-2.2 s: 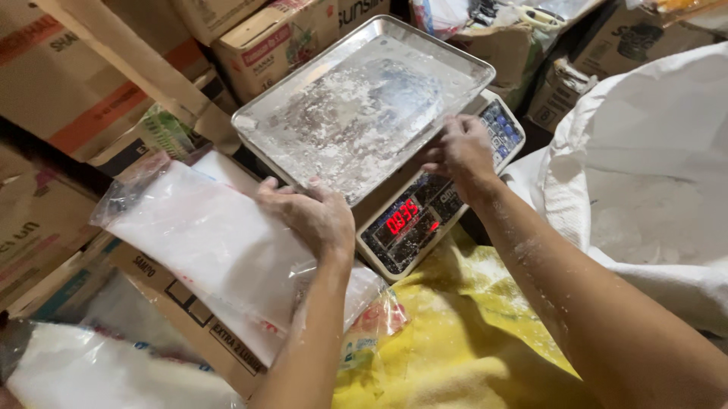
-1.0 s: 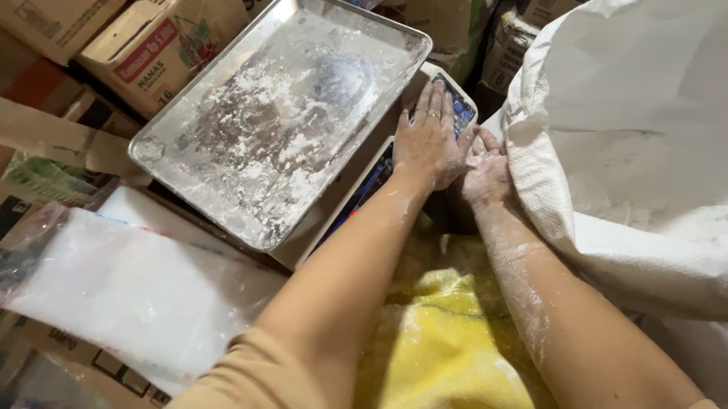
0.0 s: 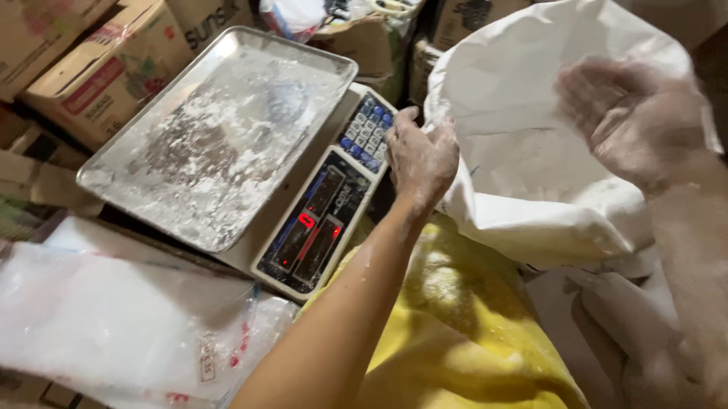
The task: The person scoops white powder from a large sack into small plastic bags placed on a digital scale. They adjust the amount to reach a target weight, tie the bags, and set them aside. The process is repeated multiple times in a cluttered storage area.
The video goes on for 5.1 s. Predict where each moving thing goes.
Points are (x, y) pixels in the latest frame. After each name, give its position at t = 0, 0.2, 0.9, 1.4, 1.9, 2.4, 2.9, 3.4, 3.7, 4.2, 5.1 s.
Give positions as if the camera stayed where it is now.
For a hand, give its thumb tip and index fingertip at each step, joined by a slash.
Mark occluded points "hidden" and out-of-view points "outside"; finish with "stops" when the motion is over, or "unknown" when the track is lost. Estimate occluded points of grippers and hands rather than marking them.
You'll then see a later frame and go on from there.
large white powder sack: (557, 142) (563, 139) (575, 140) (534, 148) (520, 153) (530, 153) (525, 147) (537, 156) (527, 162) (560, 179) (573, 171)
left hand: (447, 123)/(408, 115) (488, 153)/(415, 139) (596, 177)/(589, 187) (546, 231)/(539, 237) (535, 204)/(516, 200) (545, 189)/(505, 163) (533, 167)/(527, 143) (486, 104)/(442, 83) (478, 79)/(482, 96) (442, 95)/(416, 108) (436, 129)/(442, 129)
right hand: (588, 96)/(564, 92) (658, 109)/(657, 103) (675, 122)/(701, 99) (536, 147)/(543, 132) (510, 211)/(502, 184) (526, 186)/(522, 161) (540, 188)/(528, 172) (524, 149)/(609, 101) (594, 132)/(665, 112) outside/(713, 151) (647, 205)/(632, 211)

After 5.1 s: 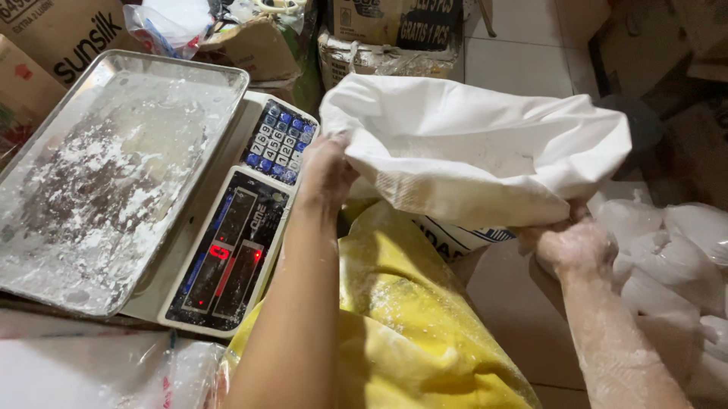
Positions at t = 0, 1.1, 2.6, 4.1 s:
large white powder sack: (472, 159) (463, 177) (452, 166) (186, 321)
left hand: (340, 134)/(350, 132) (380, 112)/(375, 102) (425, 137)/(424, 112) (149, 393)/(132, 361)
right hand: (544, 182)/(540, 185) (522, 145)/(548, 125) (458, 240)/(442, 222) (152, 381)/(123, 364)

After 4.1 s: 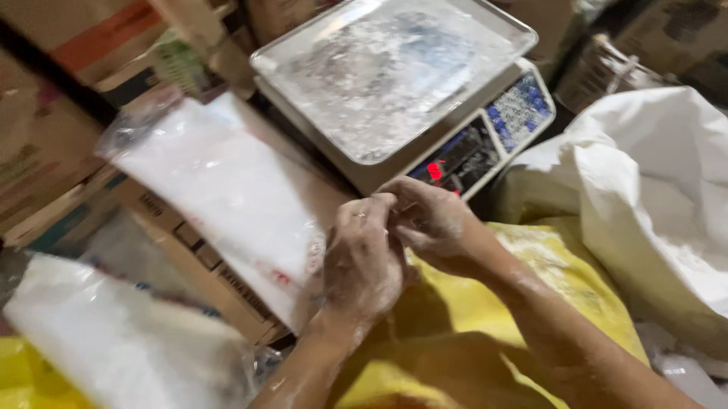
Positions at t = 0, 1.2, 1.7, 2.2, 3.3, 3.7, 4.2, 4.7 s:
small clear plastic bag: hidden hidden (136, 258) (139, 258) (201, 111) (215, 127) (237, 126) (235, 123)
left hand: (388, 231)/(391, 201) (156, 241)/(98, 239) (154, 246)/(138, 249) (182, 249)/(125, 262) (157, 174)/(141, 193) (174, 192)/(190, 182) (214, 179)/(216, 183) (244, 200)/(234, 210)
right hand: (390, 224)/(379, 199) (189, 249)/(168, 221) (137, 266)/(120, 238) (143, 253)/(137, 223) (214, 111)/(211, 108) (275, 84)/(256, 74) (179, 179)/(208, 130) (233, 179)/(235, 186)

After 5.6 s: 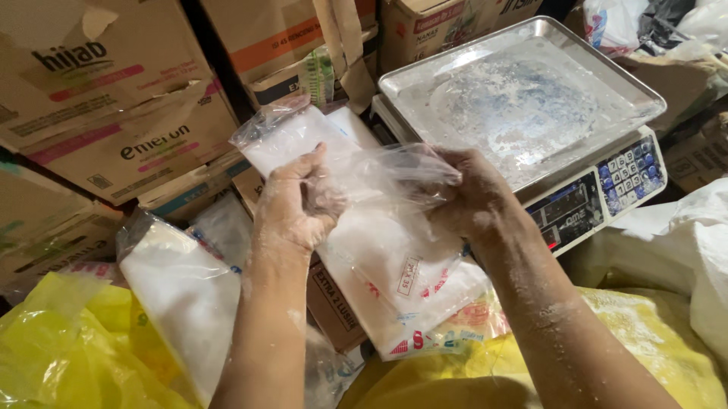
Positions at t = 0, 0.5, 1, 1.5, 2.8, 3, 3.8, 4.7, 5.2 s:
small clear plastic bag: (381, 182) (398, 146) (514, 157) (694, 217) outside outside outside (727, 215) outside
left hand: (323, 144)/(315, 162) (370, 147)/(364, 118) (511, 169)/(545, 134) (663, 209)/(677, 172) (712, 226)/(721, 191) (709, 227)/(721, 193) (713, 236)/outside outside outside
right hand: (431, 150)/(413, 152) (438, 159)/(429, 150) (531, 185)/(531, 141) (697, 267)/(726, 283) outside outside outside outside unknown

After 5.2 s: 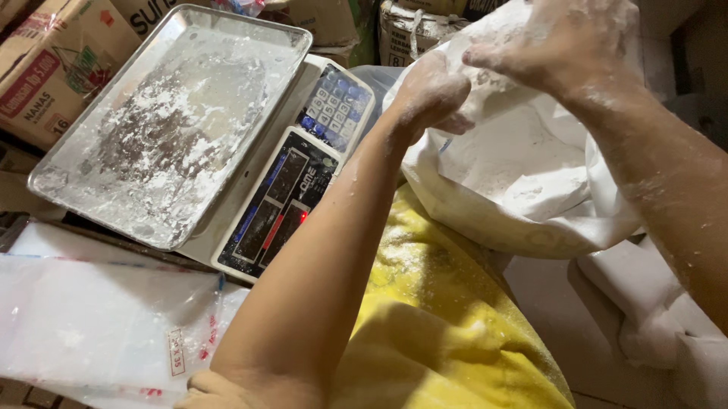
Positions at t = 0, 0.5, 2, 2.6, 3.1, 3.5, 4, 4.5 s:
small clear plastic bag: (398, 97) (394, 78) (378, 51) (385, 51) (389, 61) (391, 64) (394, 69) (409, 69)
translucent plastic scoop: (502, 72) (480, 37) hidden hidden (513, 182) (526, 183) (520, 123) outside
left hand: (455, 89)/(459, 75) (457, 60)/(468, 50) (351, 15)/outside (356, 32)/outside (359, 41)/outside (362, 38)/outside (387, 10)/outside outside

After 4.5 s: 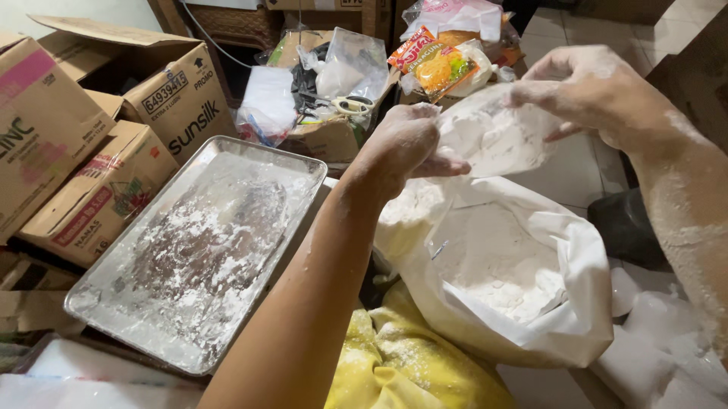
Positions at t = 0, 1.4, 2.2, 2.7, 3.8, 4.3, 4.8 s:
small clear plastic bag: (412, 204) (397, 205) (393, 188) (311, 141) (191, 195) (196, 186) (145, 174)
translucent plastic scoop: (495, 131) (487, 134) (476, 240) hidden hidden hidden hidden
left hand: (432, 133)/(451, 121) (385, 164)/(403, 115) (375, 156)/(387, 103) (264, 63)/(268, 12) (86, 170)/(88, 123) (88, 141)/(93, 124) (204, 104)/(199, 93)
right hand: (513, 92)/(526, 93) (527, 105)/(549, 110) (479, 200)/(504, 199) (336, 87)/(328, 63) (185, 146)/(192, 119) (222, 135)/(231, 140) (311, 154)/(316, 155)

